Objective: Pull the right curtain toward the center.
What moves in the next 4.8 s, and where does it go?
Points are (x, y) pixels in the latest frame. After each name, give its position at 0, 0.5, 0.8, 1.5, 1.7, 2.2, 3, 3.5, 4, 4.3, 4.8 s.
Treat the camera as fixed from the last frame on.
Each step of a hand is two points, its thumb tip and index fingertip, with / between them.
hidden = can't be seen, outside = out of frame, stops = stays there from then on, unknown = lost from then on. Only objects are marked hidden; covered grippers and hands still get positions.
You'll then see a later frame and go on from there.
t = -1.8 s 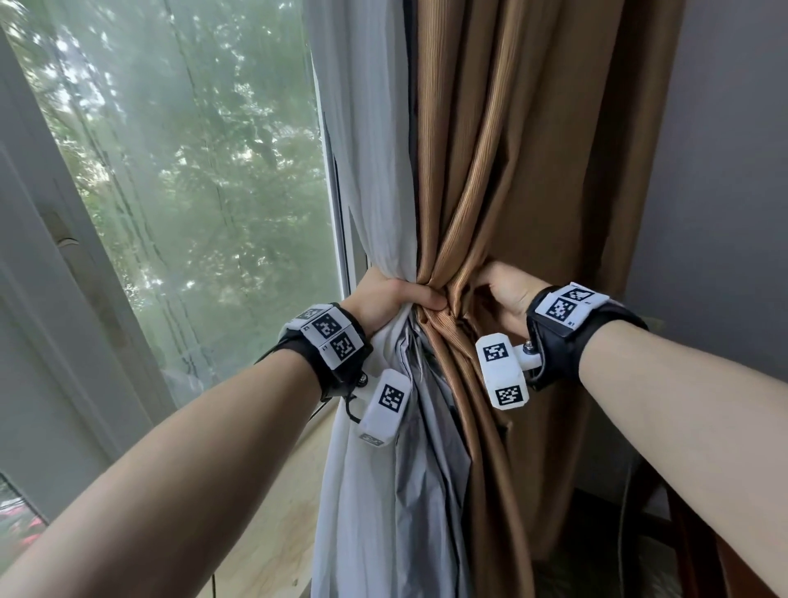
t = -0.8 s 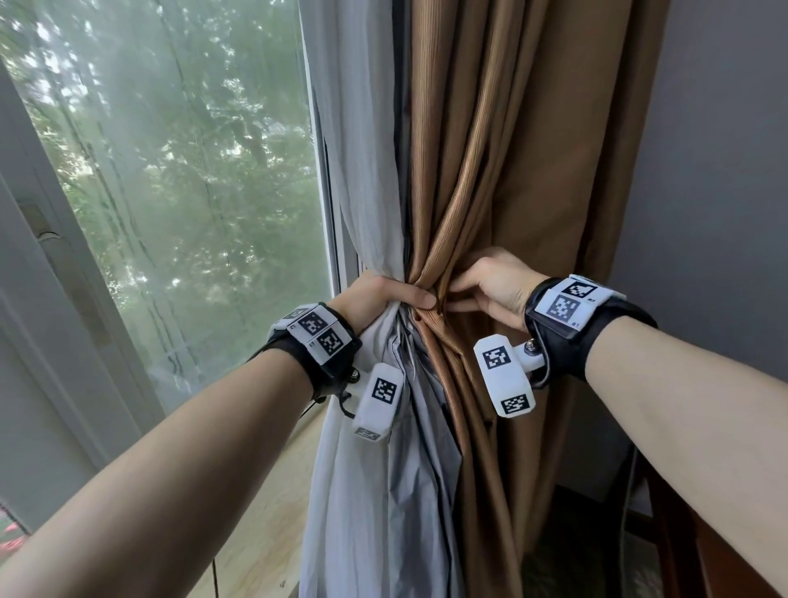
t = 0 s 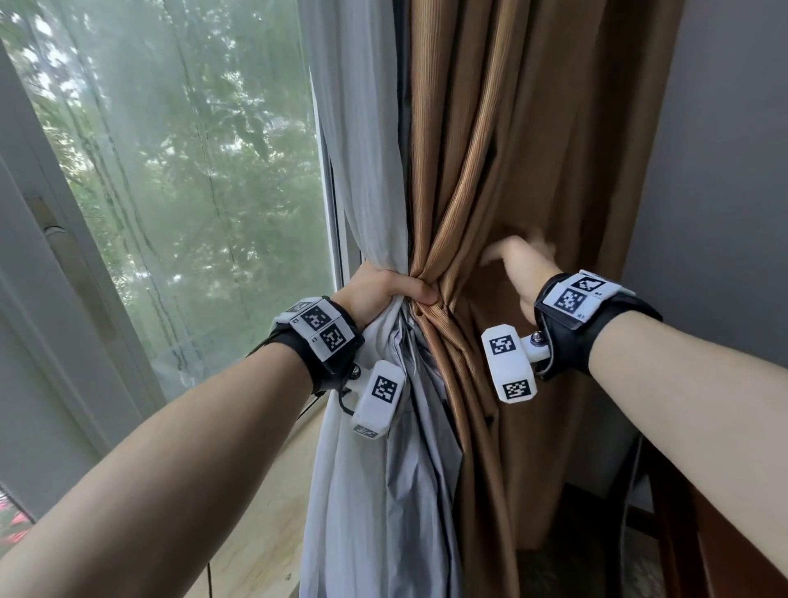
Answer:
brown curtain bunched with white sheer curtain: (440, 293) (438, 290) (455, 291) (451, 293) (452, 297) (442, 295) (435, 293) (444, 293) stops
left hand: (439, 305)/(433, 281) (439, 300)/(421, 274) (454, 305)/(444, 277) (452, 308)/(443, 283) (450, 313)/(449, 289) (447, 305)/(446, 288) (427, 308)/(445, 288) (447, 305)/(440, 285) (447, 307)/(439, 281) (449, 308)/(446, 288) (438, 310)/(459, 303)
right hand: (476, 262)/(496, 239) (464, 280)/(473, 266) (466, 297)/(459, 280) (489, 270)/(483, 268) (473, 282)/(454, 281) (461, 267)/(446, 278) (444, 296)/(427, 292) (461, 292)/(455, 272) (464, 298)/(450, 281) (464, 296)/(455, 275) (450, 275)/(428, 292)

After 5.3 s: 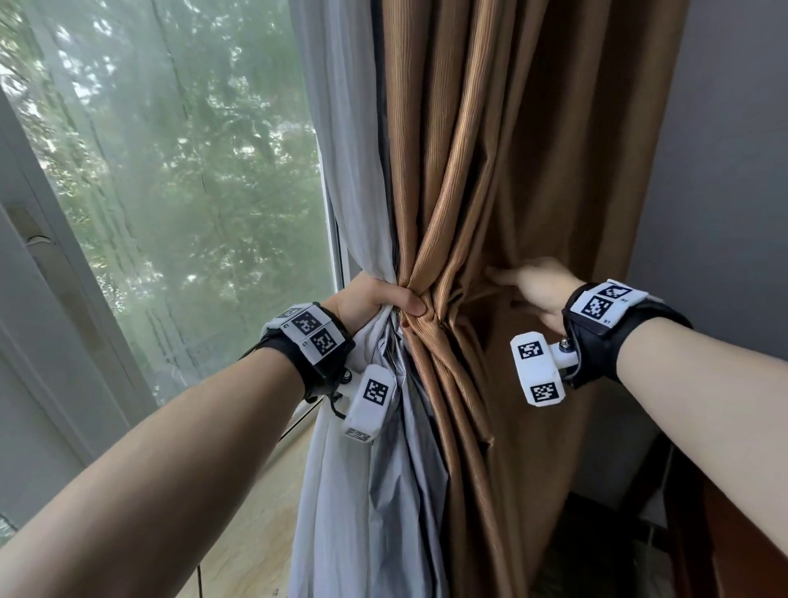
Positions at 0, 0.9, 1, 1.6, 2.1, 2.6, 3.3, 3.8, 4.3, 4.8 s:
brown curtain bunched with white sheer curtain: (431, 301) (433, 301) (434, 300) (432, 305) (439, 302) (441, 301) (434, 302) (430, 300) (448, 299) (441, 302)
left hand: (424, 317)/(440, 296) (425, 317)/(440, 301) (434, 315)/(434, 292) (426, 321)/(441, 293) (441, 314)/(436, 291) (431, 316)/(437, 295) (426, 320)/(435, 297) (419, 315)/(436, 292) (440, 312)/(446, 285) (433, 316)/(456, 300)
right hand: (477, 276)/(483, 271) (450, 301)/(431, 291) (446, 293)/(438, 285) (445, 299)/(452, 265) (474, 313)/(463, 286) (461, 292)/(448, 288) (490, 292)/(472, 286) (464, 297)/(458, 276) (464, 301)/(453, 281) (461, 305)/(446, 284)

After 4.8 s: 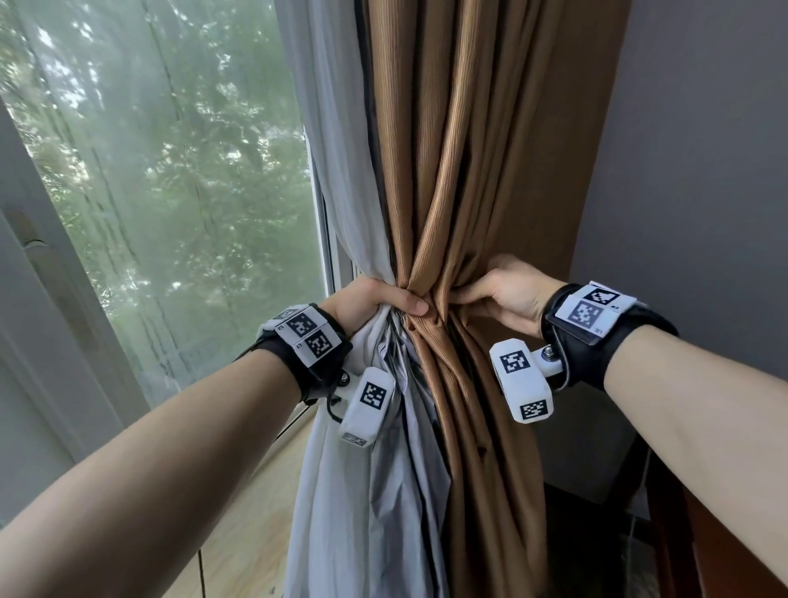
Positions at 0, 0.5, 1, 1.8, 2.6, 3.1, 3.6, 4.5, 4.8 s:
brown curtain bunched with white sheer curtain: (431, 301) (438, 306) (439, 301) (440, 296) (447, 298) (458, 303) (477, 309) (496, 293) (512, 279)
left hand: (424, 314)/(445, 299) (426, 316)/(449, 299) (435, 314)/(444, 294) (434, 311)/(448, 298) (441, 310)/(445, 282) (463, 313)/(459, 285) (476, 319)/(486, 302) (502, 298)/(485, 278) (520, 281)/(499, 266)
right hand: (449, 304)/(435, 284) (469, 281)/(451, 291) (462, 281)/(461, 270) (451, 302)/(440, 279) (463, 295)/(461, 256) (462, 301)/(457, 296) (480, 301)/(477, 304) (501, 298)/(495, 281) (515, 287)/(513, 277)

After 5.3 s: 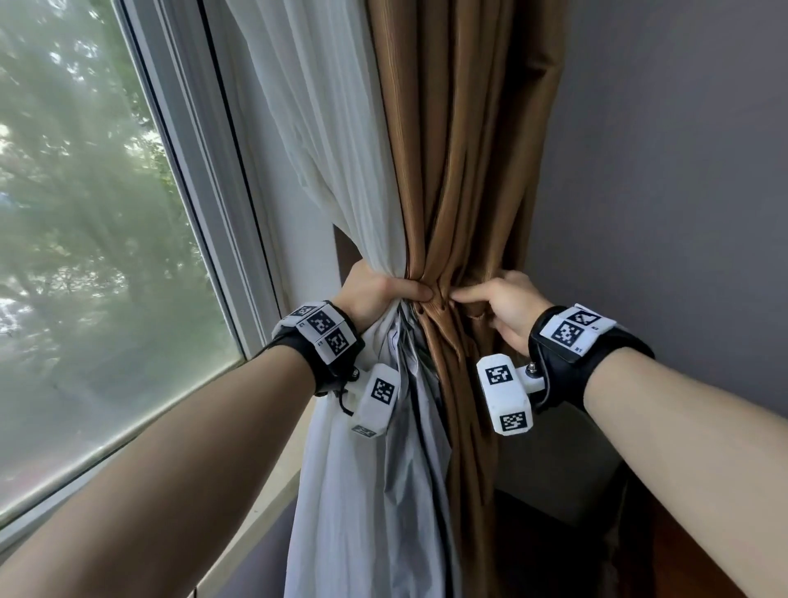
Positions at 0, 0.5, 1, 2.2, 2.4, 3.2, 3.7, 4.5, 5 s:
brown curtain bunched with white sheer curtain: (435, 291) (455, 267) (454, 267) (388, 305) (382, 312) (365, 323) (388, 328) (374, 326) (370, 318)
left hand: (428, 299)/(417, 266) (451, 278)/(443, 248) (456, 272)/(443, 245) (375, 319)/(394, 293) (375, 326)/(389, 290) (357, 342)/(368, 300) (374, 344)/(391, 310) (365, 349)/(385, 316) (359, 337)/(370, 296)
right hand: (449, 302)/(448, 284) (467, 283)/(462, 257) (477, 275)/(474, 247) (401, 304)/(397, 281) (392, 311)/(417, 262) (378, 326)/(381, 294) (396, 320)/(383, 306) (404, 289)/(389, 299) (401, 301)/(396, 294)

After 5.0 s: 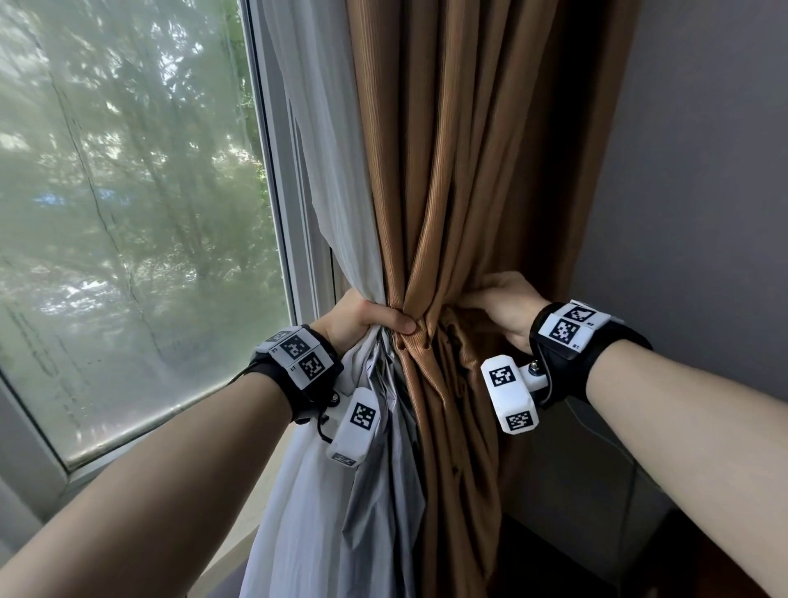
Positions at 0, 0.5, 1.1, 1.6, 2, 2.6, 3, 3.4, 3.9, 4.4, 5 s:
brown curtain bunched with white sheer curtain: (422, 318) (432, 317) (434, 316) (426, 321) (422, 318) (433, 310) (450, 311) (460, 311) (460, 313) (458, 309) (451, 311)
left hand: (413, 331)/(425, 298) (425, 329)/(432, 289) (429, 327)/(439, 291) (414, 334)/(433, 301) (415, 333)/(430, 301) (425, 320)/(419, 285) (449, 325)/(447, 297) (462, 324)/(451, 296) (463, 330)/(445, 295) (462, 319)/(441, 285) (450, 323)/(437, 287)
right hand: (451, 308)/(447, 301) (442, 316)/(430, 295) (442, 315)/(432, 291) (461, 292)/(461, 279) (452, 290)/(431, 294) (447, 318)/(443, 297) (463, 318)/(445, 305) (467, 325)/(443, 304) (487, 300)/(481, 290) (476, 307)/(467, 288) (467, 316)/(443, 292)

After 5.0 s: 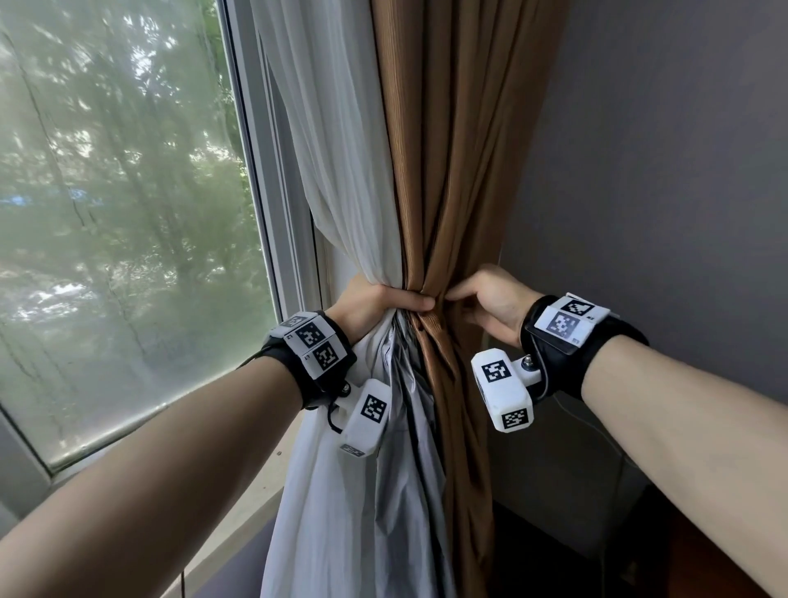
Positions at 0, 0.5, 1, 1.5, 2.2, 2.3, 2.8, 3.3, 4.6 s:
brown curtain bunched with white sheer curtain: (433, 298) (447, 298) (446, 298) (453, 310) (445, 305) (443, 305) (438, 309) (450, 314) (438, 309)
left hand: (432, 309)/(419, 276) (451, 308)/(438, 276) (452, 310)/(436, 280) (451, 321)/(447, 288) (445, 314)/(434, 281) (440, 314)/(432, 280) (429, 321)/(447, 292) (446, 327)/(456, 290) (434, 321)/(442, 288)
right hand: (449, 304)/(425, 281) (457, 304)/(435, 281) (455, 300)/(441, 278) (470, 273)/(431, 289) (461, 302)/(448, 285) (456, 307)/(439, 288) (456, 307)/(445, 292) (463, 297)/(433, 304) (451, 302)/(445, 267)

